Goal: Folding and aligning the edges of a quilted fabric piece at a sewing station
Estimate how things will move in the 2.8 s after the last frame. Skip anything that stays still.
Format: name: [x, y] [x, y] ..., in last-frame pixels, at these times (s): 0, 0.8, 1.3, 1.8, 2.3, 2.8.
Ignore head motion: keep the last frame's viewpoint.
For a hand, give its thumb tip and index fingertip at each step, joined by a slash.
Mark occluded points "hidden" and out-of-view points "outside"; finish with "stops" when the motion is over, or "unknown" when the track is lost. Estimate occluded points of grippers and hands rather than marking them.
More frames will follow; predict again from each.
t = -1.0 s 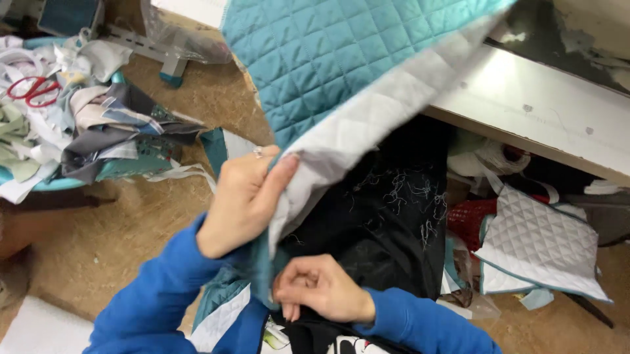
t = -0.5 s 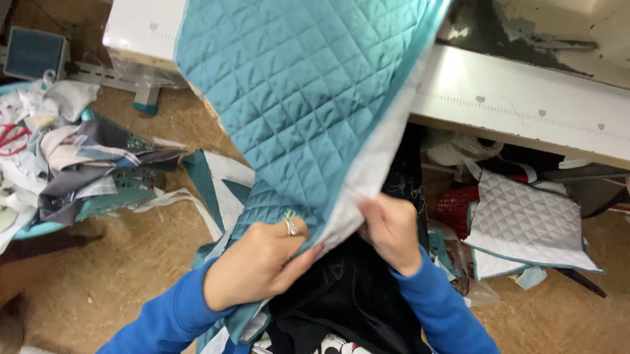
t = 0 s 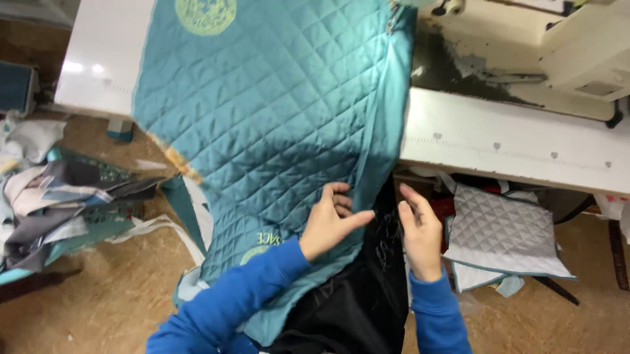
teal quilted fabric piece: [276, 133] [286, 105] [292, 117] [289, 124] [287, 124] [285, 117]
left hand: [369, 216]/[348, 196] [349, 241]/[336, 253] [351, 244]/[329, 237] [345, 248]/[349, 225] [371, 252]/[380, 242] [376, 240]/[372, 245]
right hand: [402, 206]/[402, 190] [377, 218]/[391, 241] [384, 218]/[400, 241] [385, 218]/[398, 242] [387, 216]/[395, 243] [390, 219]/[408, 242]

